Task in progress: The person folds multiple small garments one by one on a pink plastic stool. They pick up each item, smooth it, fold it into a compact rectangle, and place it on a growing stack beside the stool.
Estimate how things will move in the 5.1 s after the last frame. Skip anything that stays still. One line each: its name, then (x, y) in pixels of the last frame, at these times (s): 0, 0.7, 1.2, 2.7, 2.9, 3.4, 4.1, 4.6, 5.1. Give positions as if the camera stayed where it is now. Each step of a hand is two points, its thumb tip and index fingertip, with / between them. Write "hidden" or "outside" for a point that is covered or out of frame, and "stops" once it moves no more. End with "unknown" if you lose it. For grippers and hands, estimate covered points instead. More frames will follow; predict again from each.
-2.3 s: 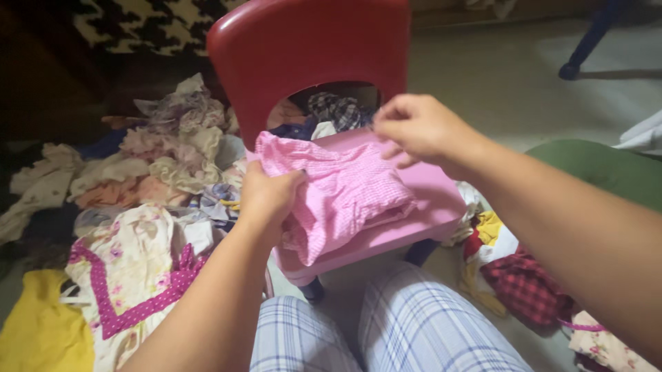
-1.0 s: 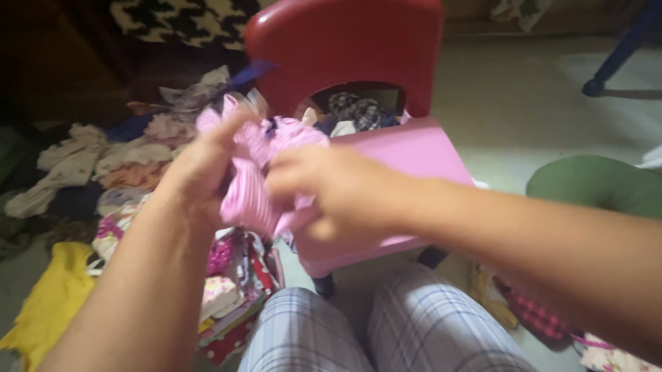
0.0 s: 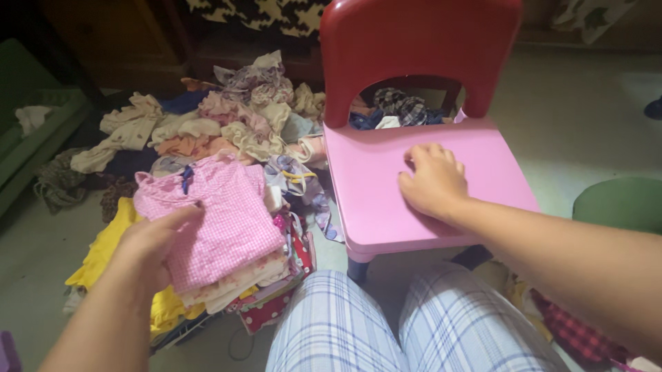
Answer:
peach cupcake-print shorts: (188, 148) (188, 148) (188, 148) (233, 132) (296, 129) (410, 147) (459, 145) (438, 221) (428, 185)
left hand: (195, 212)/(198, 220) (258, 216)/(223, 186) (253, 208)/(219, 179) (225, 93)/(215, 80) (275, 76)/(278, 58) (332, 93)/(335, 80) (378, 76)/(376, 63) (373, 270)/(369, 261) (390, 173)/(380, 155)
right hand: (404, 176)/(408, 161) (390, 182)/(399, 157) (390, 179)/(397, 158) (362, 152)/(370, 128) (349, 123)/(351, 86) (467, 87)/(460, 81) (575, 53)/(568, 37) (528, 255)/(512, 246) (457, 153)/(470, 129)

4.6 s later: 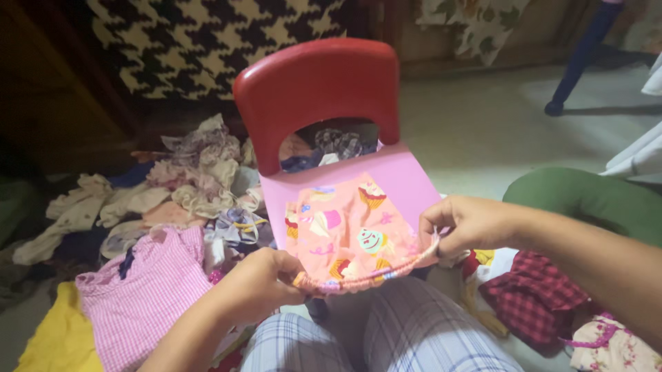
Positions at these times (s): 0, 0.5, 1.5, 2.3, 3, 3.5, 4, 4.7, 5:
peach cupcake-print shorts: (354, 236) (353, 207) (355, 224) (358, 216) stops
bunch of red plaid, yellow and white clothes: (528, 289) (528, 289) (528, 289) (552, 272) (548, 276) (540, 277) (573, 260) (457, 175) (458, 178)
left hand: (309, 290)/(307, 282) (321, 202)/(311, 188) (307, 197)/(291, 180) (374, 214)/(360, 195) (375, 214)/(362, 198) (376, 213)/(363, 196) (375, 211)/(362, 198) (379, 214)/(365, 197) (359, 203)/(341, 182)
right hand: (437, 249)/(425, 244) (377, 174)/(384, 153) (384, 195)/(394, 190) (494, 218)/(491, 220) (506, 285)/(553, 264) (501, 313)/(512, 289) (589, 260)/(602, 261) (475, 187)/(471, 181) (407, 191)/(416, 193)

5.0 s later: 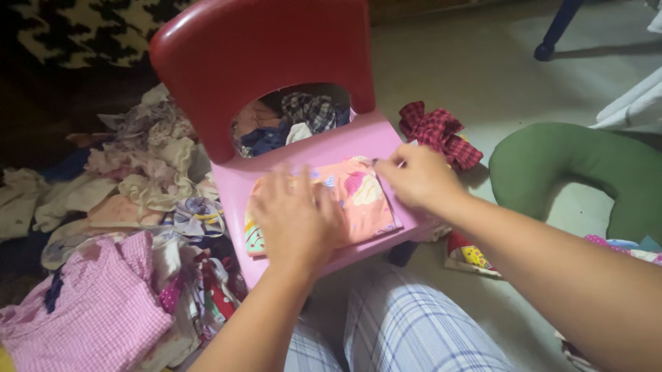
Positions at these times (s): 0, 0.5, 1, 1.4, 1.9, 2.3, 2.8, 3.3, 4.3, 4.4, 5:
peach cupcake-print shorts: (323, 207) (361, 209) (590, 204) (526, 213) (509, 242) (508, 252) stops
navy rainbow shirt: (264, 139) (264, 139) (264, 139) (264, 139) (264, 139) (264, 139) (264, 139) (278, 142) (290, 100) (296, 84) (303, 139)
left hand: (325, 190)/(301, 165) (322, 214)/(298, 199) (396, 196)/(374, 165) (406, 198)/(386, 172) (407, 197)/(385, 171) (400, 204)/(383, 179) (301, 184)/(298, 176) (294, 172)/(286, 155) (301, 135)/(254, 97) (289, 104)/(266, 81) (187, 93)/(208, 105)
right hand: (382, 168)/(393, 169) (378, 199)/(376, 199) (598, 199)/(586, 188) (567, 218)/(553, 215) (556, 252)/(560, 239) (452, 148)/(455, 137) (298, 140)/(293, 134) (288, 171)/(284, 171) (305, 91)/(292, 80) (314, 46)/(296, 33) (381, 90)/(364, 88)

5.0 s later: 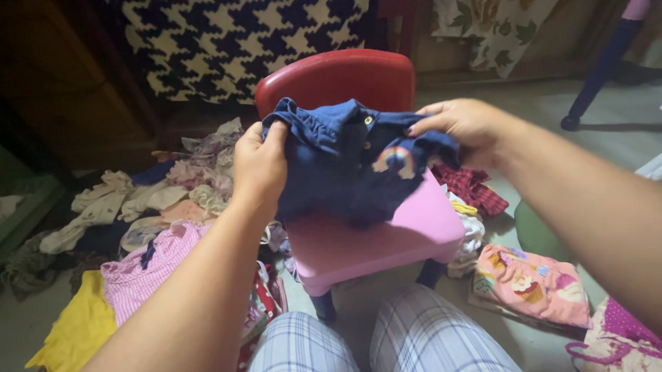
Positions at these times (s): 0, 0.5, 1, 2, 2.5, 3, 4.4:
navy rainbow shirt: (352, 163) (385, 99) (352, 238) (396, 206) (379, 212) (368, 217) (351, 190)
left hand: (283, 120)/(293, 130) (309, 72)/(317, 58) (281, 210)/(280, 203) (334, 148)/(349, 164) (329, 202)/(322, 185) (325, 230)/(349, 212) (299, 173)/(290, 181)
right hand: (415, 132)/(402, 130) (432, 13)/(427, 19) (408, 187)/(420, 176) (401, 141)/(400, 137) (441, 200)/(424, 188) (424, 199)/(399, 193) (402, 155)/(405, 172)

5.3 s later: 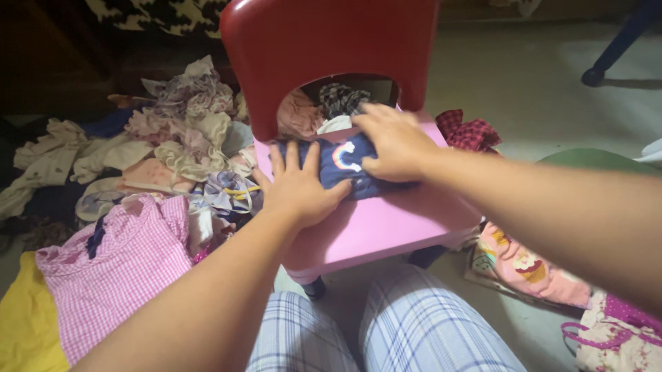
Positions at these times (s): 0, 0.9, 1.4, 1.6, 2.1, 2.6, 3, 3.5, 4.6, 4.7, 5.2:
navy rainbow shirt: (346, 165) (150, 258) outside (5, 358) outside stops
white dress: (112, 158) (112, 158) (112, 158) (112, 158) (112, 158) (112, 158) (112, 158) (112, 158) (121, 138) (126, 131) (202, 167)
left hand: (348, 185)/(313, 139) (134, 214)/(134, 188) (4, 328)/(41, 319) (20, 341)/outside (114, 361)/(88, 290) (201, 244)/(169, 213) (210, 254)/(175, 222) (187, 232)/(163, 216) (137, 138)/(125, 141) (134, 133)/(126, 135) (298, 212)/(274, 174)
right hand: (365, 161)/(354, 116) (274, 190)/(265, 179) (351, 156)/(356, 143) (358, 160)/(363, 146) (362, 160)/(364, 149) (360, 159)/(362, 148) (362, 161)/(364, 153) (326, 166)/(333, 148) (266, 168)/(295, 132) (264, 167)/(291, 132) (267, 146)/(254, 146)

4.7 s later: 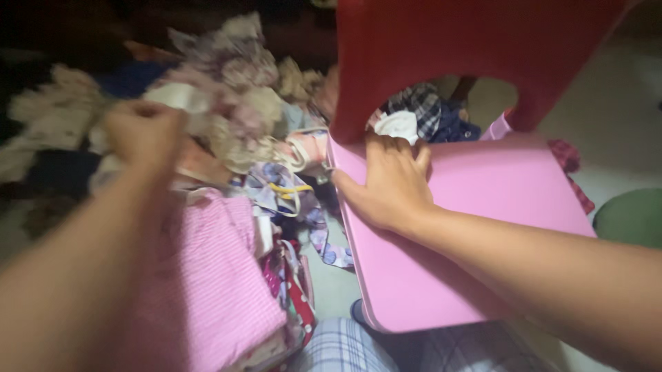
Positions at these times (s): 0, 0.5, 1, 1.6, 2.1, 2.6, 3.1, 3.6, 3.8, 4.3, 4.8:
white dress: (165, 105) (304, 194) (493, 241) (533, 237) outside outside (567, 274) (500, 225) (495, 219) (487, 223) (484, 232)
left hand: (175, 109)/(165, 110) (448, 284)/(414, 222) (420, 315)/(417, 245) (468, 285)/(426, 254) outside outside (396, 360)/(400, 339) (406, 316)/(377, 305) (388, 282)/(367, 262) (298, 240)/(295, 228) (362, 196)/(345, 188)
right hand: (337, 176)/(372, 135) (368, 161)/(345, 157) (635, 195)/(613, 169) (572, 228)/(548, 203) outside outside outside (571, 198)/(573, 193) (562, 219)/(556, 217) (594, 188)/(593, 178) (475, 185)/(427, 144)

